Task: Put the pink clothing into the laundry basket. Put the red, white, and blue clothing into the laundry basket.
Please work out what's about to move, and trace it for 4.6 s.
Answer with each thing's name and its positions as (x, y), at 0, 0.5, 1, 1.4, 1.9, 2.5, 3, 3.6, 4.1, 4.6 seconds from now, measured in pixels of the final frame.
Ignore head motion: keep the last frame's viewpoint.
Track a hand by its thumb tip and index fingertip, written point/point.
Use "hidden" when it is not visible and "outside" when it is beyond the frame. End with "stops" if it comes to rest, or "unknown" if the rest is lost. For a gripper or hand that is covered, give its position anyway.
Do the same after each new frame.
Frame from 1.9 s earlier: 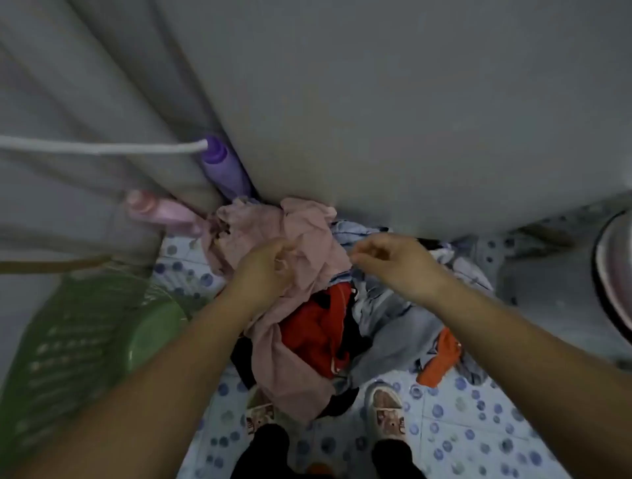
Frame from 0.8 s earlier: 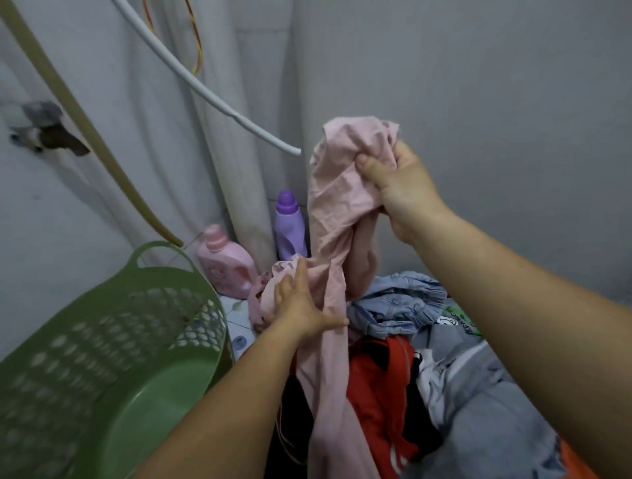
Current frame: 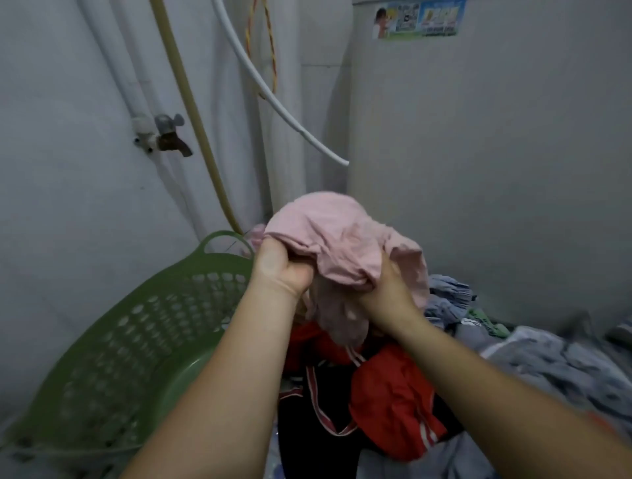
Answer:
dusty pink garment: (341, 252) (163, 282) (210, 376) stops
red, white and navy jacket: (393, 400) (393, 400) (393, 400) (393, 400) (381, 389) (359, 317) (341, 296) (251, 289) (259, 357) (262, 346)
left hand: (298, 216)/(318, 207) (98, 273)/(118, 254) (193, 337)/(179, 312) (311, 309)/(310, 283) (341, 358)/(345, 336) (385, 357)/(340, 314) (358, 304)/(327, 278) (221, 254)/(196, 243) (158, 316)/(96, 335) (309, 384)/(331, 348)
right hand: (339, 285)/(367, 239) (183, 315)/(192, 254) (298, 301)/(296, 293) (384, 328)/(385, 326) (384, 364)/(373, 354) (375, 284)/(379, 285) (355, 249)/(360, 253) (318, 378)/(325, 306) (308, 379)/(308, 319) (323, 408)/(334, 341)

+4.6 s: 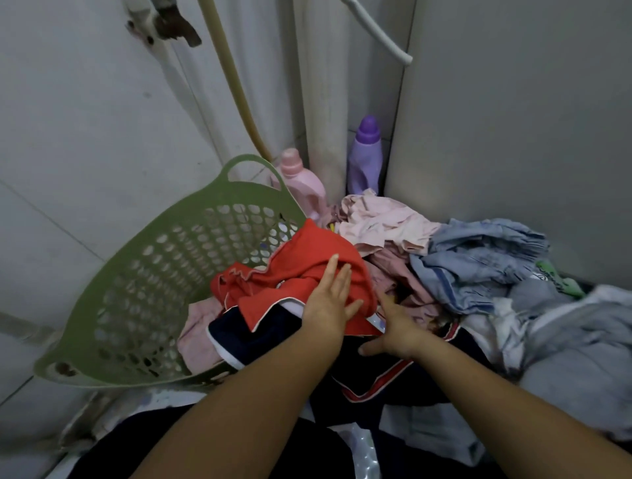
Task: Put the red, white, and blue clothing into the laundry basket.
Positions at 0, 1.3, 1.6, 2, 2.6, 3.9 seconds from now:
red, white and navy jacket: (291, 286) (254, 298) (265, 295) (256, 291) (235, 309) (220, 307)
navy pants with red and white stripe: (390, 380) (390, 380) (390, 380) (390, 380) (390, 380) (405, 344)
left hand: (341, 330)/(366, 295) (195, 304)/(184, 235) (255, 387)/(278, 328) (230, 310)/(220, 302) (183, 332)/(199, 302) (388, 372)/(381, 303)
right hand: (355, 356)/(370, 286) (262, 260)/(272, 224) (307, 327)/(319, 242) (278, 245)/(281, 234) (254, 269)/(257, 254) (421, 293)/(423, 294)

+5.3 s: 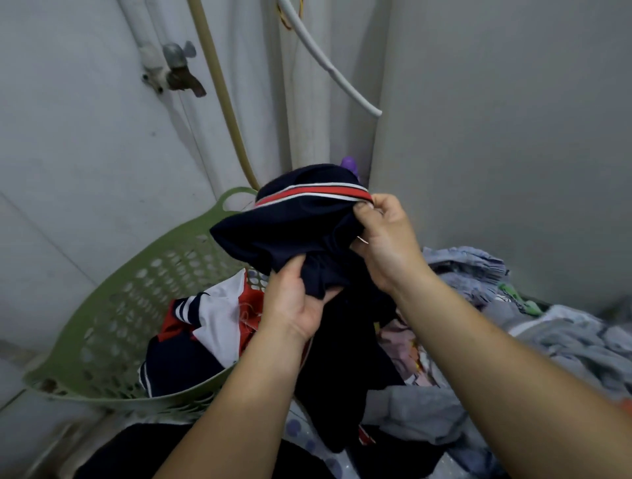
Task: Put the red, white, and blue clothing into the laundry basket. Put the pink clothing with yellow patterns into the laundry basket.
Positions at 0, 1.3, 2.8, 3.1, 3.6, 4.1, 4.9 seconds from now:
navy pants with red and white stripe: (316, 247) (279, 288) (204, 318) (228, 304) (205, 320) stops
pale pink shirt with label: (362, 249) (362, 249) (362, 249) (362, 249) (362, 249) (355, 242) (365, 235)
left hand: (310, 247)/(317, 236) (277, 300)/(273, 301) (239, 310)/(258, 297) (192, 246)/(179, 224) (304, 233)/(300, 208) (357, 265)/(341, 248) (382, 260)/(354, 233)
right hand: (355, 205)/(362, 205) (316, 321)/(315, 307) (298, 283)/(308, 282) (243, 229)/(245, 228) (352, 272)/(353, 260) (370, 258)/(371, 240) (378, 224)/(376, 219)

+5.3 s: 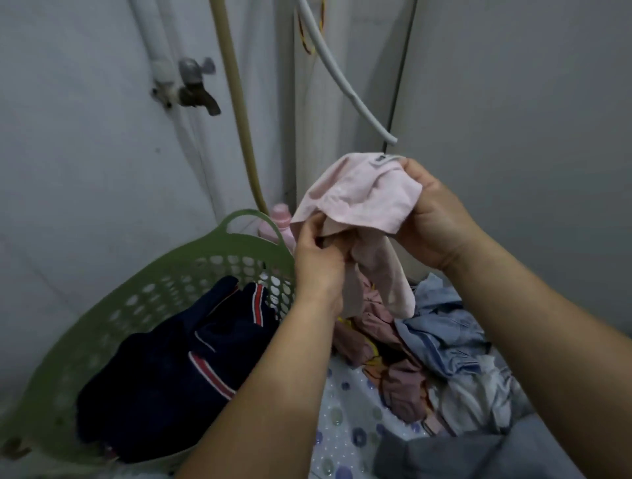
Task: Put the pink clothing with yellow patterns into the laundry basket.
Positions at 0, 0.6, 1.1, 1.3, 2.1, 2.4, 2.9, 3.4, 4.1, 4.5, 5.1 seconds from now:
pale pink shirt with label: (360, 202) (195, 162) (238, 303) (238, 303) (238, 303) (238, 303) (238, 303) (238, 303) hidden hidden hidden
pink garment with yellow trim: (380, 346) (380, 346) (380, 346) (380, 346) (359, 291) (368, 276) (403, 205) (471, 162) (198, 178) (194, 319) (193, 343)
left hand: (352, 231)/(340, 207) (194, 191)/(177, 159) (229, 258)/(245, 245) (332, 240)/(344, 231) (346, 305)/(331, 296) (381, 291)/(343, 272) (340, 250)/(281, 205) (336, 195)/(338, 186) (9, 141)/(37, 130) (20, 281)/(20, 289) (150, 417)/(154, 413)
right hand: (374, 182)/(372, 167) (211, 135)/(184, 107) (341, 262)/(337, 252) (381, 273)/(378, 267) (375, 295)/(372, 289) (390, 239)/(389, 229) (460, 118)/(449, 88) outside outside (249, 224)/(238, 201) (234, 384)/(201, 357)

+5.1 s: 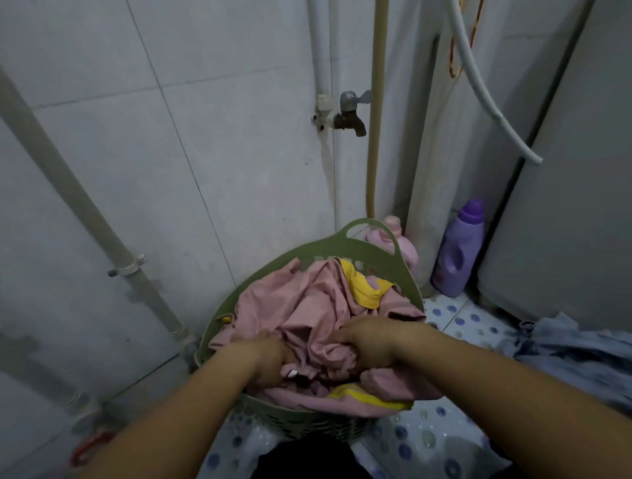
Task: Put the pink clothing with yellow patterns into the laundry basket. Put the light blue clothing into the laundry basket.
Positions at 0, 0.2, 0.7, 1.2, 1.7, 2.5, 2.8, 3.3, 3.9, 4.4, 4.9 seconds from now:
pink garment with yellow trim: (316, 326) (320, 331) (310, 324) (307, 318) (393, 339) stops
light blue jeans: (573, 356) (573, 356) (573, 356) (573, 356) (585, 365) (536, 270) (546, 280) (524, 265) (377, 145) (322, 316) (303, 320)
left hand: (284, 375)/(284, 374) (290, 387)/(286, 382) (332, 389)/(332, 292) (335, 376)/(343, 332) (535, 332)/(531, 306) (504, 311)/(479, 272) (486, 286)/(491, 291) (491, 205)/(497, 201) outside (266, 294)/(274, 287) (328, 380)/(325, 347)
right hand: (351, 369)/(323, 339) (360, 360)/(335, 322) (374, 288)/(366, 283) (405, 328)/(387, 321) (607, 352)/(604, 331) (577, 219)/(587, 218) (598, 204)/(608, 210) (611, 192)/(629, 200) outside (385, 293)/(391, 294) (391, 313)/(382, 312)

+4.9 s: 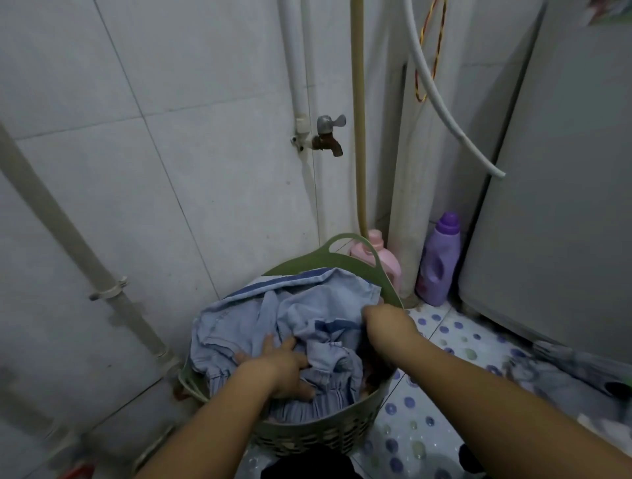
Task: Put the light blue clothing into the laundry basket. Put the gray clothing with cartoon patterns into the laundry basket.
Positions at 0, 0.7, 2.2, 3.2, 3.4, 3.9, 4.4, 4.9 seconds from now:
light blue jeans: (291, 336) (276, 339) stops
gray Mickey Mouse pants: (573, 380) (573, 380) (558, 323) (544, 288) (527, 304) (359, 254) (315, 326) (312, 333)
left hand: (315, 394)/(312, 361) (412, 299)/(397, 296) (533, 354)/(501, 345) (491, 275)/(484, 275) (503, 266)/(502, 252) (318, 202)/(315, 187) (339, 324)/(326, 298) (497, 322)/(482, 301)
right hand: (373, 324)/(365, 323) (496, 318)/(489, 321) (564, 291)/(568, 283) (623, 255)/outside (582, 270)/(582, 267) (415, 214)/(414, 203) (406, 317)/(412, 308) (568, 388)/(558, 369)

